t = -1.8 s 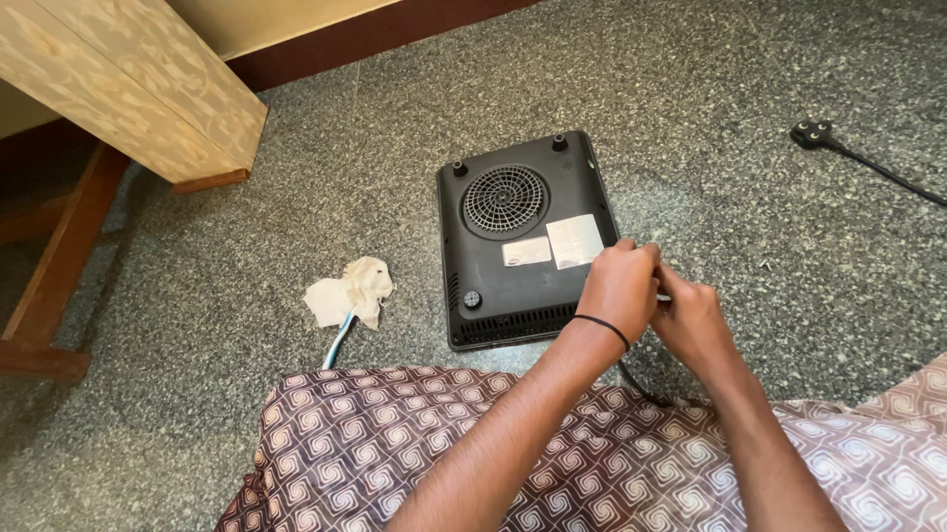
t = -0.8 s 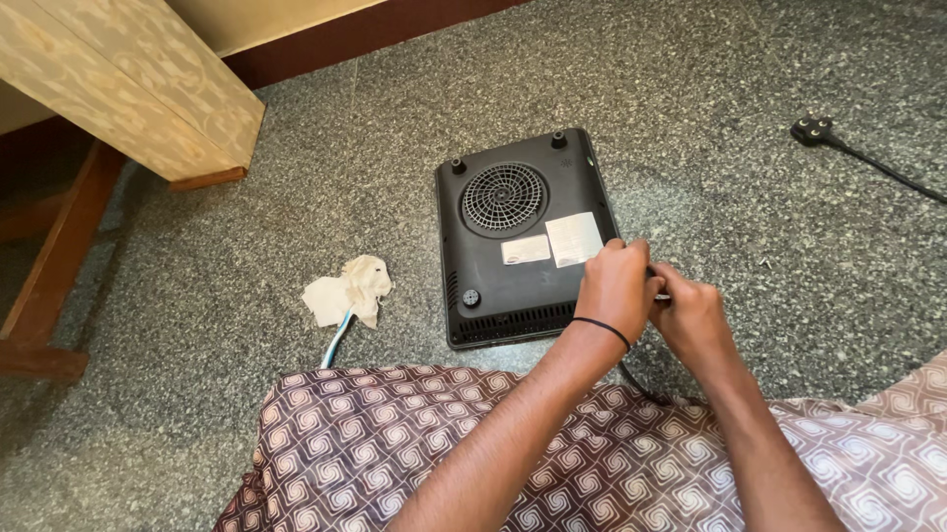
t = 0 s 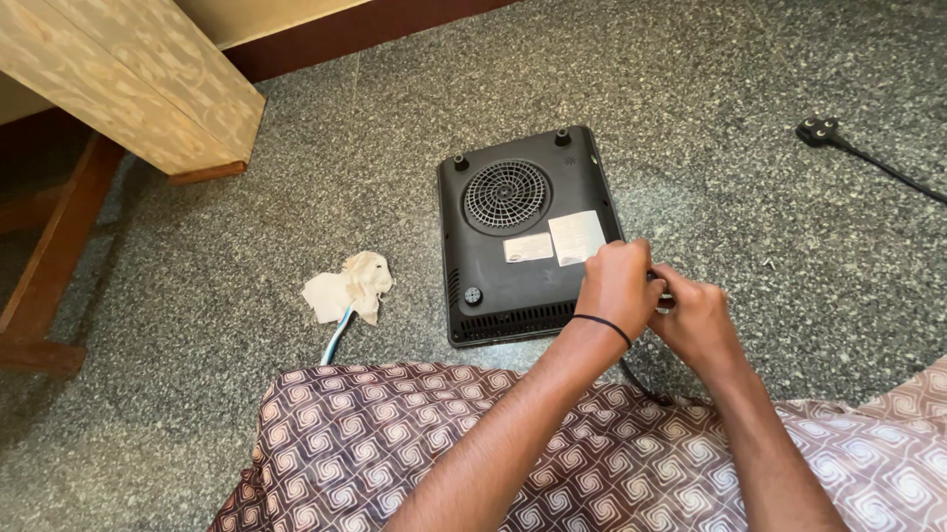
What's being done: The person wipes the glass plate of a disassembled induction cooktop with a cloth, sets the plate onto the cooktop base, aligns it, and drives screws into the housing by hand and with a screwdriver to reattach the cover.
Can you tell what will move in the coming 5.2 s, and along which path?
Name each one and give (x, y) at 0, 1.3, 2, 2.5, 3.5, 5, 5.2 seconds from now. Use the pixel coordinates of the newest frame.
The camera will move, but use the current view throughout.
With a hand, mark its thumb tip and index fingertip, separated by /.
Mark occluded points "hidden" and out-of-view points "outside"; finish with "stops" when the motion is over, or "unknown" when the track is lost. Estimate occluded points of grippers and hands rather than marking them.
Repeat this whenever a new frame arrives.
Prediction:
left hand: (659, 283)/(643, 267) (640, 285)/(643, 273) (656, 289)/(648, 268) (646, 288)/(657, 271) (653, 285)/(641, 270) (649, 289)/(646, 277) (658, 288)/(649, 270)

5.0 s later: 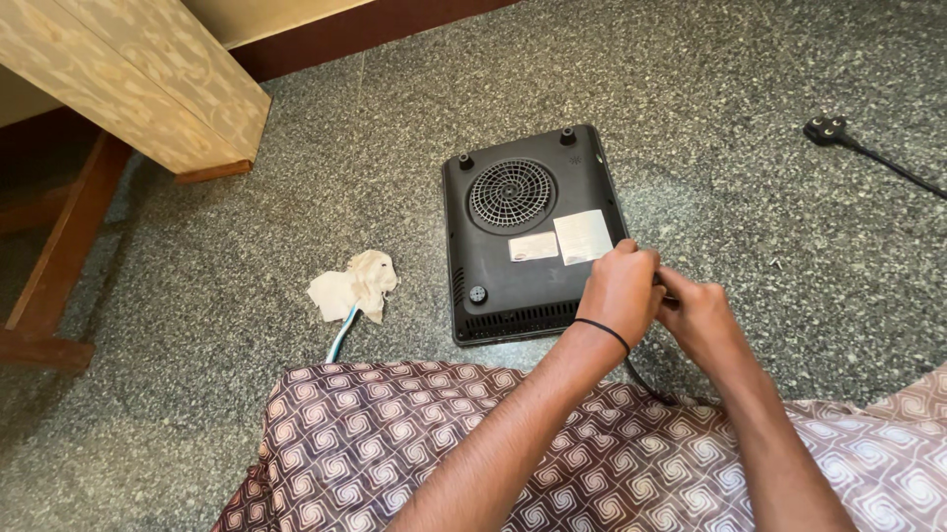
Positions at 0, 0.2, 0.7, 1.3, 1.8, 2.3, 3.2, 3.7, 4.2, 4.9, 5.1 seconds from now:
black-handled screwdriver: (657, 278) (657, 276) (654, 271) (666, 279) (655, 278) (673, 280) (662, 278) (660, 277) (650, 273) (651, 251) (635, 258)
left hand: (655, 288)/(652, 276) (664, 288)/(654, 269) (656, 280)/(640, 266) (653, 278)/(650, 269) (647, 277)/(645, 267) (659, 283)/(668, 271) (649, 279)/(649, 270) (646, 284)/(648, 270) (636, 283)/(632, 248) (636, 296)/(628, 273) (634, 294)/(622, 268)
right hand: (654, 302)/(652, 266) (653, 299)/(654, 266) (649, 285)/(661, 275) (656, 285)/(668, 278) (649, 295)/(651, 266) (657, 296)/(660, 252) (651, 294)/(655, 265) (650, 293)/(655, 265) (640, 290)/(644, 271) (641, 277)/(634, 270) (657, 265)/(646, 258)

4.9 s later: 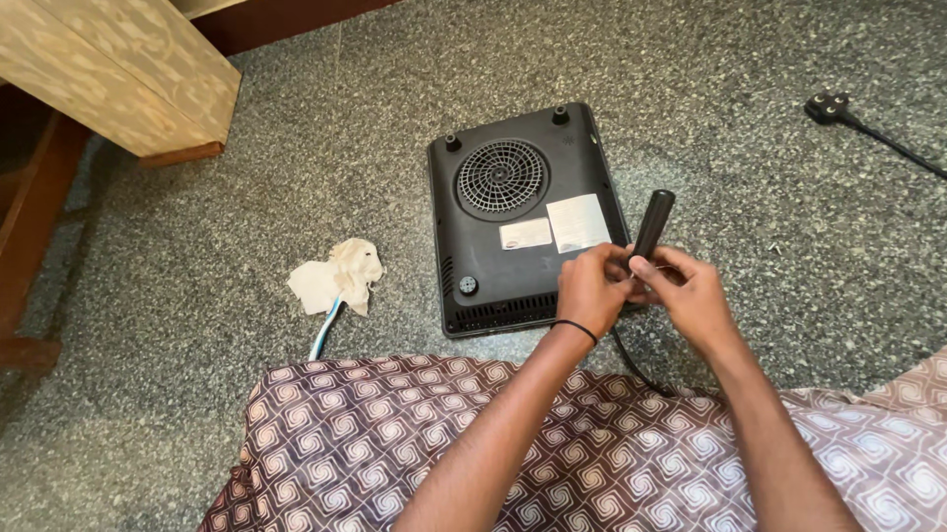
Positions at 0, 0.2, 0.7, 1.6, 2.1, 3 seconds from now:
black-handled screwdriver: (648, 236) (631, 244) (595, 243) (447, 253) (425, 245) (423, 242)
small metal screw: hidden hidden hidden hidden (473, 320) (452, 316)
left hand: (632, 283)/(624, 259) (630, 282)/(618, 254) (603, 282)/(596, 258) (459, 284)/(453, 266) (443, 271)/(437, 258) (443, 267)/(437, 254)
right hand: (638, 264)/(630, 256) (654, 252)/(642, 244) (742, 270)/(746, 252) (714, 268)/(709, 264) (479, 325)/(474, 311) (468, 329)/(451, 307)

